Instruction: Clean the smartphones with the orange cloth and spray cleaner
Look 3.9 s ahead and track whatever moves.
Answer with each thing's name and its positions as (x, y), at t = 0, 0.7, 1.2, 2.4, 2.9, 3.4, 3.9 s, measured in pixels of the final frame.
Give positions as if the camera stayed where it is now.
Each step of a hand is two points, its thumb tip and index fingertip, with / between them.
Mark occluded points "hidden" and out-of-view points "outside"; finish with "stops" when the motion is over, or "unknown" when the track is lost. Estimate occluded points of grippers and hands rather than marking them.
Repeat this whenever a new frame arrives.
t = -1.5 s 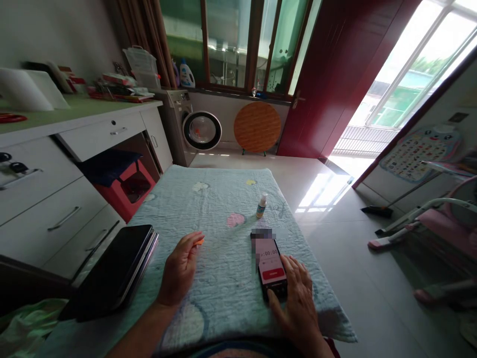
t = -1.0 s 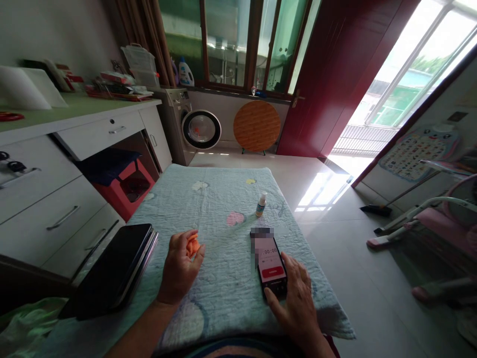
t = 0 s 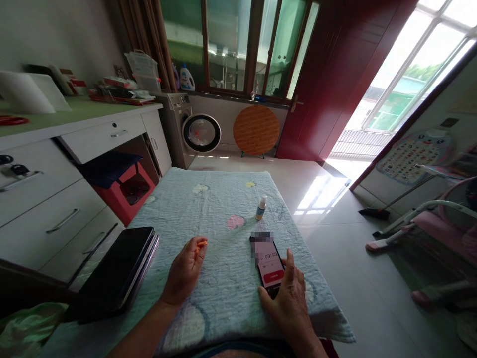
orange cloth: (199, 249) (203, 255) stops
left hand: (206, 246)/(206, 241) (215, 252)/(207, 264) stops
right hand: (268, 284)/(290, 250) (265, 282)/(289, 249) (266, 280)/(289, 248) (266, 281)/(288, 248) (263, 273)/(286, 240) (267, 276)/(289, 241) (271, 273)/(285, 236)

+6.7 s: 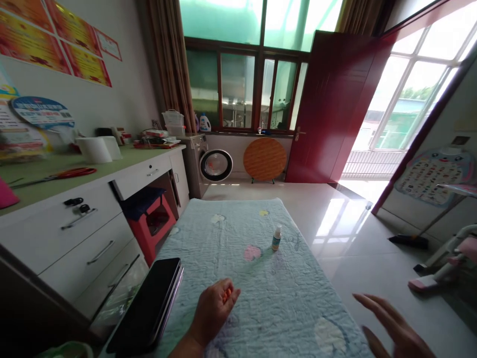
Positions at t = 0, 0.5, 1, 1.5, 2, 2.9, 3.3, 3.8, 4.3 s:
orange cloth: (226, 294) (227, 292) (236, 277) (252, 273) (251, 274) (256, 273) stops
black smartphone: (149, 300) (149, 300) (149, 300) (149, 300) (154, 299) (201, 287) (231, 274) (237, 281) (241, 281)
left hand: (237, 290)/(230, 303) (234, 291)/(234, 293) (233, 300)/(233, 259) (194, 311)/(202, 278) (155, 322)/(135, 295) (196, 315)/(186, 280) (231, 295)/(226, 269) (248, 314)/(232, 274) (240, 316)/(235, 276)
right hand: (344, 316)/(337, 289) (274, 247)/(282, 235) (248, 277)/(243, 255) (250, 274)/(250, 277) (251, 275)/(248, 273) (256, 270)/(254, 258) (260, 264)/(260, 257) (263, 266)/(262, 253) (258, 265)/(262, 254)

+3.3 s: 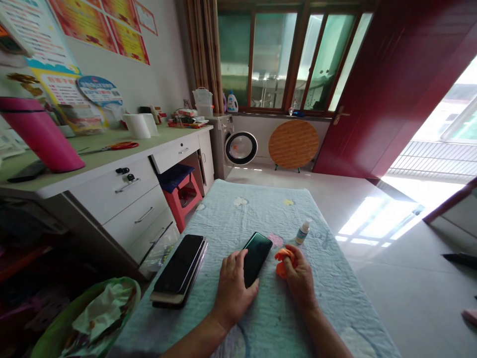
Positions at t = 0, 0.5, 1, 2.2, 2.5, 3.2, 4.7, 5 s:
orange cloth: (283, 262) (282, 261) (280, 262) (262, 260) (264, 267) (263, 269) (276, 284) (259, 270)
black smartphone: (253, 259) (259, 266) (263, 268) (262, 264) (262, 265) (263, 262) (267, 261) (267, 261)
left hand: (252, 278)/(248, 252) (268, 300)/(253, 258) (260, 299)/(257, 261) (265, 292)/(256, 258) (263, 291)/(254, 256) (260, 286)/(250, 250) (277, 284)/(274, 278) (261, 268)/(266, 263)
right hand: (284, 255)/(284, 248) (287, 258)/(286, 244) (282, 255)/(286, 245) (264, 302)/(253, 266) (267, 305)/(254, 271) (262, 303)/(245, 275) (285, 291)/(282, 262) (295, 293)/(286, 268)

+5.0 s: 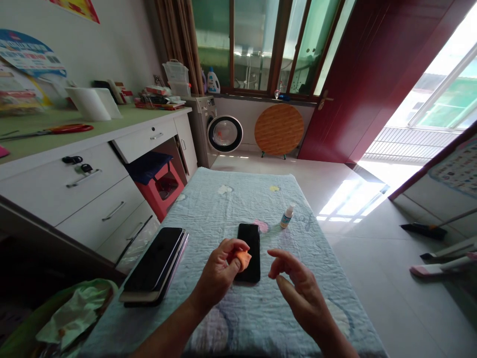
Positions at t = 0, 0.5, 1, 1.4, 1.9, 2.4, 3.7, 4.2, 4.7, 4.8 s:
orange cloth: (241, 260) (248, 263) (253, 267) (265, 270) (239, 263) (248, 263) (256, 294) (245, 282) (247, 286) (250, 278)
small spray bottle: (286, 218) (286, 218) (286, 218) (286, 218) (286, 218) (283, 263) (286, 284) (287, 232) (293, 255) (292, 264)
left hand: (243, 257)/(248, 251) (243, 259)/(242, 276) (243, 257)/(243, 257) (266, 270)/(268, 265) (237, 262)/(242, 257) (268, 244)/(268, 232) (270, 276)/(269, 258) (250, 279)/(247, 269) (249, 274)/(254, 268) (250, 270)/(255, 265)
right hand: (277, 278)/(268, 255) (258, 258)/(255, 248) (265, 260)/(260, 251) (265, 254)/(263, 257) (288, 208)/(288, 207) (278, 233)/(271, 244) (271, 272)/(269, 270) (283, 231)/(284, 233) (284, 240)/(286, 237) (285, 245)/(284, 243)

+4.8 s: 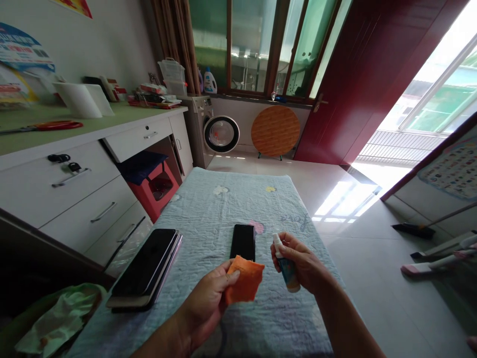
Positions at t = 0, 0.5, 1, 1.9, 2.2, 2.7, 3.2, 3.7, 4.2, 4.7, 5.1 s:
orange cloth: (244, 279) (244, 280) (244, 279) (241, 276) (243, 278) (243, 278) (240, 275) (239, 275) (238, 275) (239, 276) (233, 270)
small spray bottle: (286, 265) (284, 299) (273, 306) (262, 298) (260, 300) (265, 295) (264, 296) (261, 293) (260, 291) (260, 291) (293, 231)
left hand: (244, 272)/(249, 266) (242, 279)/(246, 262) (240, 271)/(246, 260) (242, 284)/(245, 258) (240, 293)/(246, 261) (239, 293)/(245, 259) (236, 283)/(237, 250) (231, 260)/(244, 256) (232, 259)/(244, 256) (232, 260)/(244, 257) (237, 265)/(237, 254)
right hand: (280, 245)/(279, 244) (271, 280)/(270, 274) (267, 285)/(260, 260) (261, 304)/(248, 272) (261, 307)/(246, 276) (265, 300)/(250, 271) (263, 299)/(249, 273) (261, 298)/(247, 269) (260, 298)/(246, 267) (259, 298)/(245, 272) (287, 233)/(291, 212)

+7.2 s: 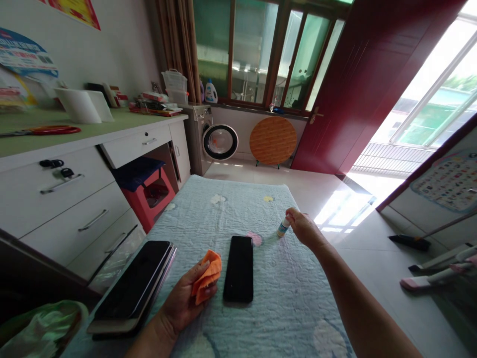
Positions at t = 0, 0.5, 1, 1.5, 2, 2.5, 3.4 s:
orange cloth: (207, 276) (227, 270) (243, 276) (258, 249) (242, 266) (245, 267) (232, 281)
left hand: (212, 263)/(213, 263) (226, 267)/(231, 254) (247, 269)/(249, 259) (239, 294)/(229, 261) (236, 293)/(228, 263) (238, 297)/(228, 266) (233, 290)/(220, 257)
right hand: (287, 217)/(285, 218) (287, 216)/(284, 216) (255, 266)/(250, 248) (252, 257)/(254, 254) (235, 294)/(225, 267) (240, 299)/(232, 263) (232, 322)/(216, 291)

